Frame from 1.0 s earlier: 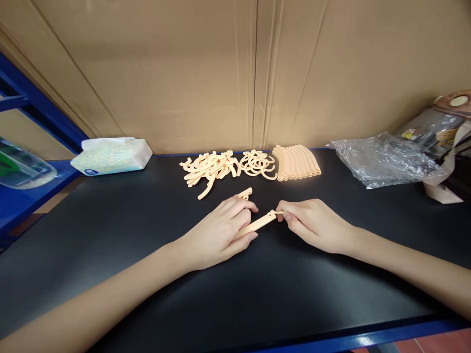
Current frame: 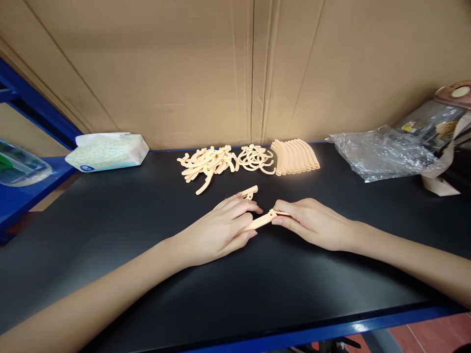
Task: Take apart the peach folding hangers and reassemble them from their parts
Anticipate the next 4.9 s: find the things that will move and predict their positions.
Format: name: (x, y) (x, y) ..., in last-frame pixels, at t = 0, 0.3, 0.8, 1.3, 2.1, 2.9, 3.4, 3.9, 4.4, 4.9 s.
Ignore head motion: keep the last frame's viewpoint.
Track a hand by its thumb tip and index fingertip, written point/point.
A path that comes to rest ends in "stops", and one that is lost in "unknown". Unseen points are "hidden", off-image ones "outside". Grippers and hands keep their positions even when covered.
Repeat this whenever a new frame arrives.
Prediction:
peach folding hanger: (250, 223) (251, 223) (252, 223) (253, 228) (245, 228) (242, 227) (255, 216) (263, 219) (256, 222) (245, 214)
small peach hanger clip piece: (282, 213) (281, 214) (282, 219) (287, 226) (259, 207) hidden hidden hidden hidden hidden
left hand: (255, 234)/(251, 235) (255, 235)/(253, 236) (255, 233)/(265, 227) (256, 240)/(254, 241) (233, 207)/(243, 203) (236, 199)/(241, 193) (232, 205)/(249, 197) (242, 220)/(256, 202) (260, 248)/(263, 193) (244, 227)/(252, 197)
right hand: (273, 219)/(284, 225) (274, 220)/(286, 225) (277, 222)/(285, 222) (281, 227)/(288, 230) (289, 221)/(276, 230) (283, 237)/(273, 242) (283, 208)/(269, 207) (280, 205)/(275, 206) (274, 235)/(267, 216) (275, 220)/(270, 214)

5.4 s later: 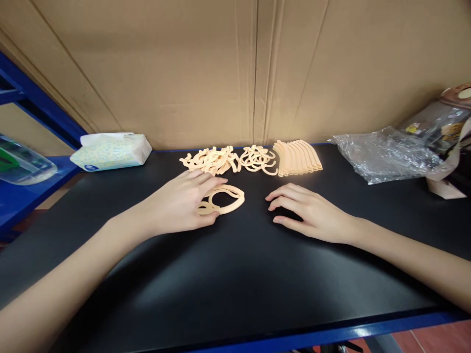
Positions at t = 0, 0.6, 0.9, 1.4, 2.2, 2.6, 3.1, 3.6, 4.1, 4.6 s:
peach folding hanger: (219, 200) (219, 197) (218, 197) (200, 194) stops
long curved peach hanger arm: hidden hidden hidden hidden (312, 155) (315, 154) (283, 187) (269, 222) stops
long curved peach hanger arm: hidden hidden hidden hidden (317, 155) (319, 154) (283, 181) (269, 214) stops
left hand: (216, 211)/(226, 185) (229, 208)/(231, 187) (224, 207)/(230, 187) (254, 246)/(264, 210) (251, 230)/(260, 203) (249, 228)/(259, 214) (246, 216)/(254, 189) (252, 231)/(261, 213) (249, 231)/(259, 217) (250, 232)/(261, 218)
right hand: (277, 221)/(272, 216) (278, 220)/(271, 215) (277, 220)/(270, 215) (280, 205)/(274, 204) (310, 150)/(312, 145) (312, 151)/(315, 143) (297, 189)/(285, 184) (278, 221)/(269, 217) stops

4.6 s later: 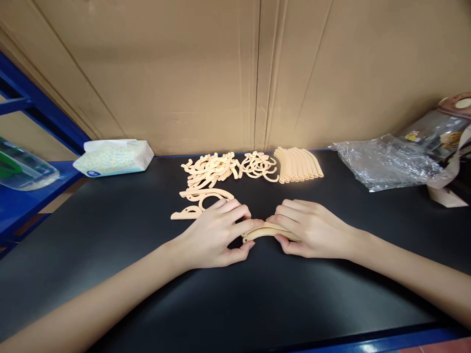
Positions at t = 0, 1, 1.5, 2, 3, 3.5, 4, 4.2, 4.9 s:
peach hanger hook: hidden hidden hidden (265, 166) (279, 172) (288, 205) (287, 209) (286, 209) (285, 191)
left hand: (253, 241)/(263, 226) (234, 203)/(235, 198) (197, 178)/(190, 181) (204, 182)/(196, 181) (206, 181)/(200, 174) (197, 175)/(198, 172) (192, 173)/(193, 175) (192, 173)/(193, 176) (215, 183)/(217, 184)
right hand: (279, 233)/(271, 228) (266, 169)/(267, 169) (260, 168)/(264, 172) (259, 166)/(261, 169) (284, 182)/(285, 184) (303, 212)/(305, 217) (297, 221)/(302, 221) (296, 220)/(298, 219) (293, 203)/(282, 186)

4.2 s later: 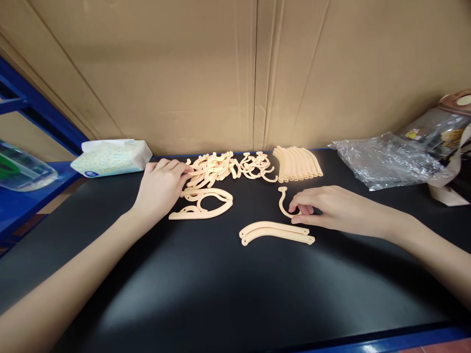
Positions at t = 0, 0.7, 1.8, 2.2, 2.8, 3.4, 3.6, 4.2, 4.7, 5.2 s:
peach hanger hook: (285, 209) (284, 190) stops
small peach hanger clip piece: hidden (236, 179) (254, 211) (254, 211) (254, 211) (256, 213) (256, 213) (256, 213) (256, 208) (251, 207)
small peach hanger clip piece: hidden hidden hidden hidden (208, 181) (246, 193) (258, 206) (260, 208) (259, 202) (256, 201)
left hand: (189, 172)/(191, 176) (212, 183)/(214, 184) (234, 207)/(238, 206) (202, 181)/(197, 187) (202, 185)/(197, 192) (229, 197)/(225, 201) (244, 216)/(242, 220) (243, 219)/(249, 220) (242, 220)/(252, 211) (221, 209)/(236, 190)
right hand: (294, 220)/(296, 218) (291, 202)/(280, 186) (281, 216)/(268, 209) (281, 216)/(269, 209) (281, 216)/(269, 209) (282, 214)/(269, 202) (282, 216)/(270, 205) (282, 213)/(273, 211) (281, 212)/(273, 205) (280, 215)/(270, 205)

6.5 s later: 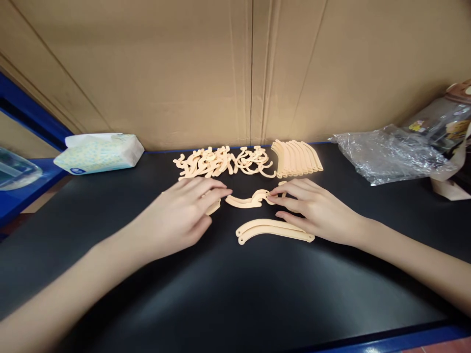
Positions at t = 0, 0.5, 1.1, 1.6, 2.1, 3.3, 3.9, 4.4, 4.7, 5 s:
long curved peach hanger arm: (275, 230) (275, 230) (275, 230) (275, 230) (275, 230) (275, 230) (275, 230) (274, 234) (267, 284) (245, 283)
peach hanger hook: (283, 185) (283, 185) (284, 201) (287, 201) (291, 202) (288, 183) (285, 186) stops
left hand: (205, 210)/(229, 194) (228, 216)/(247, 206) (233, 219)/(250, 209) (233, 220)/(246, 217) (234, 221)/(246, 220) (241, 233)/(247, 232) (248, 247)/(247, 239) (246, 247)/(245, 241) (242, 240)/(251, 238) (237, 232)/(255, 231)
right hand: (279, 213)/(267, 203) (279, 213)/(266, 202) (288, 195)/(296, 201) (295, 192)/(289, 191) (302, 190)/(291, 193) (282, 196)/(287, 203) (279, 197)/(283, 205) stops

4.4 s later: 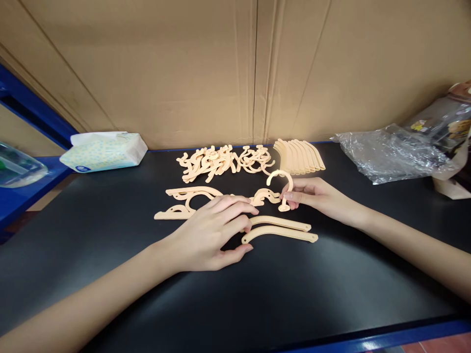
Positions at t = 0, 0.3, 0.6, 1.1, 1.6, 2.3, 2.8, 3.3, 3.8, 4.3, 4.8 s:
long curved peach hanger arm: (278, 231) (272, 280) (250, 278) (222, 307) (256, 251) (247, 223) (252, 222) (254, 222) (257, 222) (259, 220) (259, 218)
left hand: (250, 243)/(249, 237) (247, 237)/(256, 235) (242, 229)/(260, 228) (267, 277)/(246, 264) (261, 262)/(286, 254) (247, 224)/(255, 219) (254, 228)/(262, 218) (253, 229)/(265, 217) (243, 227)/(269, 213) (246, 223)/(266, 211) (246, 223)/(267, 208)
right hand: (283, 196)/(287, 204) (282, 196)/(287, 205) (282, 196)/(287, 204) (282, 198)/(282, 204) (281, 200)/(283, 206) (282, 205)/(283, 203) (282, 196)/(278, 186) (282, 199)/(267, 182) (281, 199)/(267, 180) (279, 199)/(272, 175) (280, 198)/(273, 169)

